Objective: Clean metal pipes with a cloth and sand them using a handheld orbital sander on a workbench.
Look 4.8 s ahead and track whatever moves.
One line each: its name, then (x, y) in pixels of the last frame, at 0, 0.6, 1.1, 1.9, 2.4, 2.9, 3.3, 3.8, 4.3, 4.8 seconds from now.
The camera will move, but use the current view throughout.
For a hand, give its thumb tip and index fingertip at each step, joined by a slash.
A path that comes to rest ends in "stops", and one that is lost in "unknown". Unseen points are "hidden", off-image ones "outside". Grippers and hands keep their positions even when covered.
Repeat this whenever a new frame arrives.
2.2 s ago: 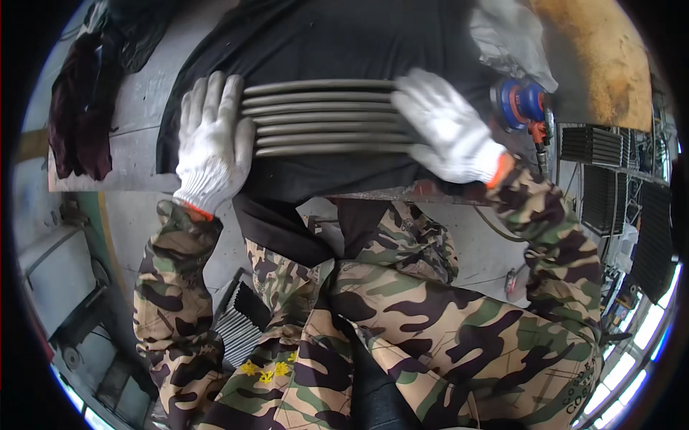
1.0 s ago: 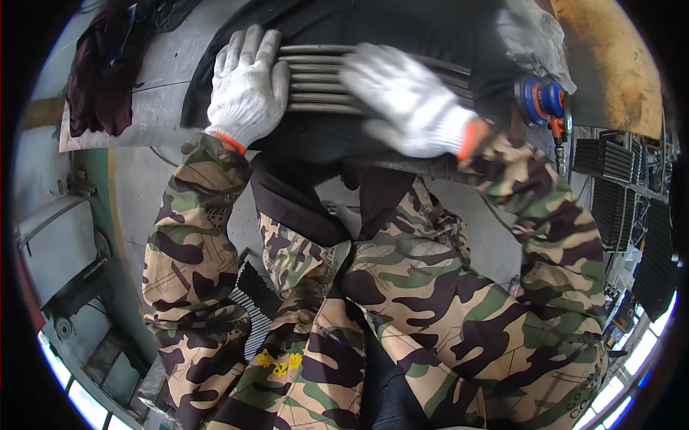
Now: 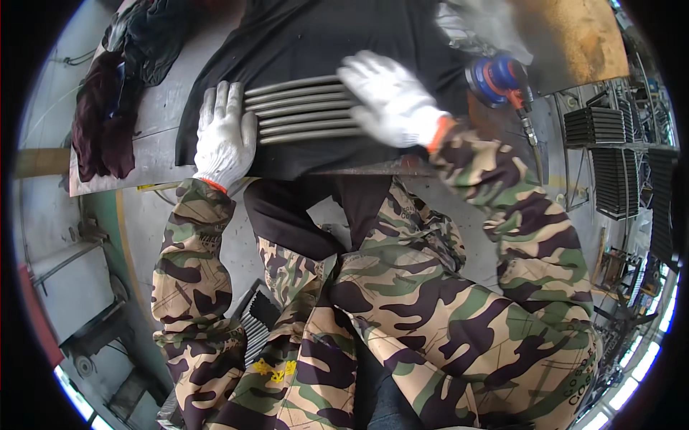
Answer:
bundle of shiny metal pipes: (326, 107) (346, 105) (338, 108) (341, 107) (335, 98) (335, 106) (330, 110) (319, 107) (368, 109) (309, 112)
white wiping cloth: (479, 27) (479, 27) (479, 27) (479, 27) (479, 27) (479, 27) (472, 21) (414, 13) (299, 74) (388, 62)
left hand: (243, 114)/(234, 84) (249, 118)/(243, 84) (250, 116)/(243, 84) (266, 130)/(246, 86) (275, 134)/(242, 85) (272, 148)/(240, 93) (272, 153)/(238, 96) (274, 144)/(236, 89) (223, 109)/(202, 80) (245, 122)/(230, 91)
right hand: (356, 109)/(346, 69) (281, 138)/(275, 95) (425, 108)/(423, 67) (450, 128)/(448, 91) (465, 125)/(469, 94) (474, 49)/(476, 21) (493, 28)/(496, 27) (466, 17)/outside (253, 158)/(230, 96) (402, 90)/(387, 56)

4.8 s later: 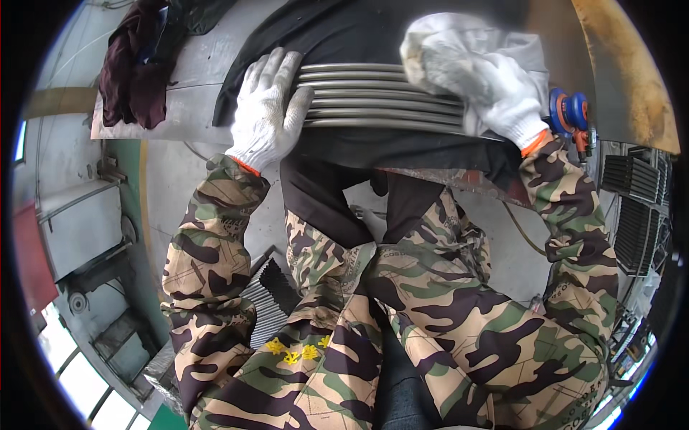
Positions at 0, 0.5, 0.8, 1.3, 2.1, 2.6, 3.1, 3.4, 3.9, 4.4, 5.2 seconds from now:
bundle of shiny metal pipes: (379, 96) (400, 89) (361, 103) (385, 101) (401, 106) (404, 109) (407, 113) (406, 115) (412, 110) (435, 101) (411, 116)
white wiping cloth: (468, 62) (558, 63) (398, 67) (404, 55) (490, 53) (491, 53) (492, 57) (492, 57) (536, 74) (332, 29) (498, 64)
left hand: (305, 91)/(293, 54) (309, 74)/(303, 42) (311, 70)/(304, 39) (299, 80)/(297, 45) (297, 97)/(293, 54) (296, 104)/(295, 57) (293, 111)/(295, 62) (301, 115)/(295, 69) (309, 108)/(299, 65) (296, 101)/(286, 70) (304, 130)/(299, 78)
right hand: (476, 95)/(469, 56) (595, 58)/(590, 30) (423, 72)/(434, 40) (428, 82)/(434, 46) (508, 76)/(517, 53) (511, 79)/(521, 57) (511, 80)/(522, 56) (513, 81)/(523, 56) (602, 52)/(592, 35) (328, 109)/(343, 66) (520, 83)/(531, 63)

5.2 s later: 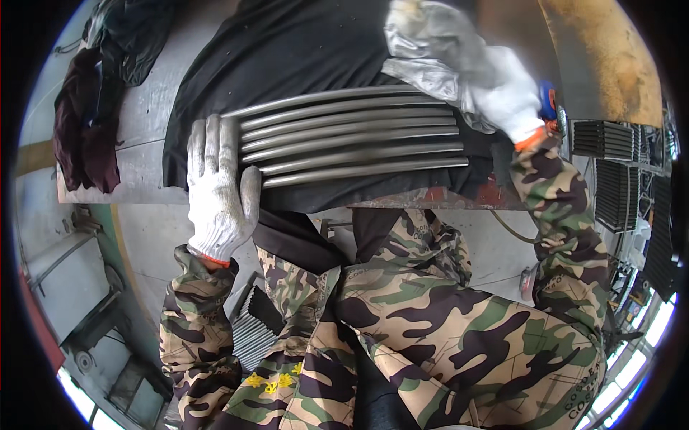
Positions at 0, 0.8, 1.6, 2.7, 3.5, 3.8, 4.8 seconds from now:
bundle of shiny metal pipes: (350, 133) (402, 116) (347, 129) (350, 146) (396, 152) (420, 175) (267, 396)
white wiping cloth: (441, 56) (292, 78) (497, 25) (507, 36) stops
left hand: (245, 169)/(228, 119) (220, 148)/(214, 111) (243, 154)/(225, 107) (280, 174)/(264, 133) (287, 173)/(275, 158) (311, 143)/(294, 114) (313, 152)/(299, 139)
right hand: (467, 74)/(477, 50) (295, 138)/(289, 110) (486, 42)/outside (418, 152)/(416, 117) (444, 136)/(448, 105) (523, 34)/(515, 7) unknown

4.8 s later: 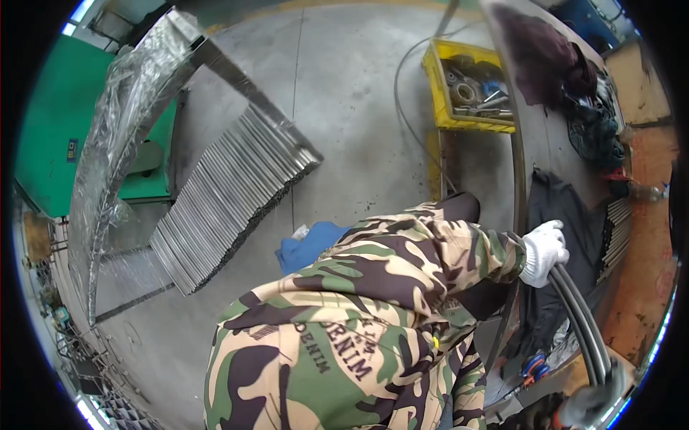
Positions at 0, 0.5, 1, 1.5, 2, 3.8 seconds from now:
bundle of shiny metal pipes: (578, 312) (363, 236) (237, 160) (257, 131) (261, 131) (283, 241)
left hand: (543, 273)/(551, 266) (332, 220)/(343, 203) (285, 188)/(288, 192) (291, 161)/(294, 161) (294, 171)/(293, 171) (267, 162)/(273, 158)
right hand: (617, 381)/(626, 364) (616, 319)/(637, 295) (565, 287)/(581, 271) (543, 315)/(557, 303) (533, 310)/(543, 299) (484, 277)/(497, 272)

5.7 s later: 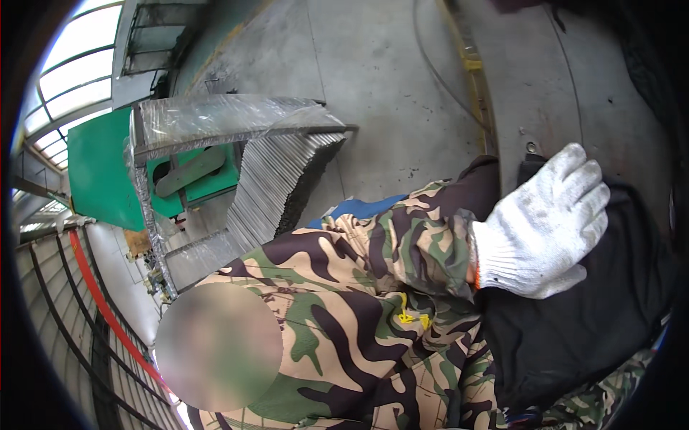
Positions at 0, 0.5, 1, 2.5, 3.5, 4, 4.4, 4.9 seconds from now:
left hand: (569, 277)/(598, 216) (563, 274)/(589, 220) (557, 273)/(583, 219) unknown

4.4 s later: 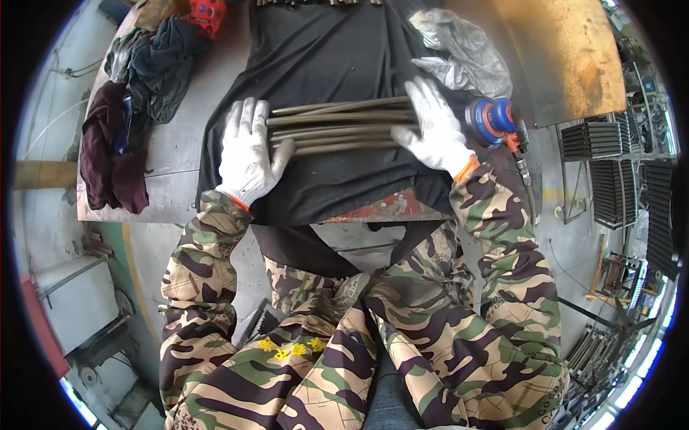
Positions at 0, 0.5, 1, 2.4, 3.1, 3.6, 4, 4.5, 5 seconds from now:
white wiping cloth: (465, 54) (465, 54) (465, 54) (465, 54) (465, 54) (453, 61) (505, 56) (491, 56) (491, 56)
bundle of dull brown metal pipes: (342, 126) (345, 125) (333, 129) (340, 136) (340, 144) (348, 144) (346, 132) (333, 123) (332, 120)
single dull brown metal pipe: hidden hidden hidden (330, 98) outside outside outside hidden hidden
left hand: (283, 138)/(263, 100) (264, 124)/(257, 102) (276, 135)/(252, 98) (293, 169)/(262, 116) (303, 181)/(270, 121) (301, 180)/(269, 118) (288, 165)/(260, 113) (285, 153)/(251, 106) (326, 137)/(292, 89)
right hand: (396, 134)/(411, 86) (436, 120)/(421, 110) (390, 129)/(407, 85) (395, 97)/(393, 87) (385, 5)/(389, 11) (418, 32)/(426, 2) (449, 48)/(456, 18) (385, 117)/(396, 76) (426, 155)/(444, 113)

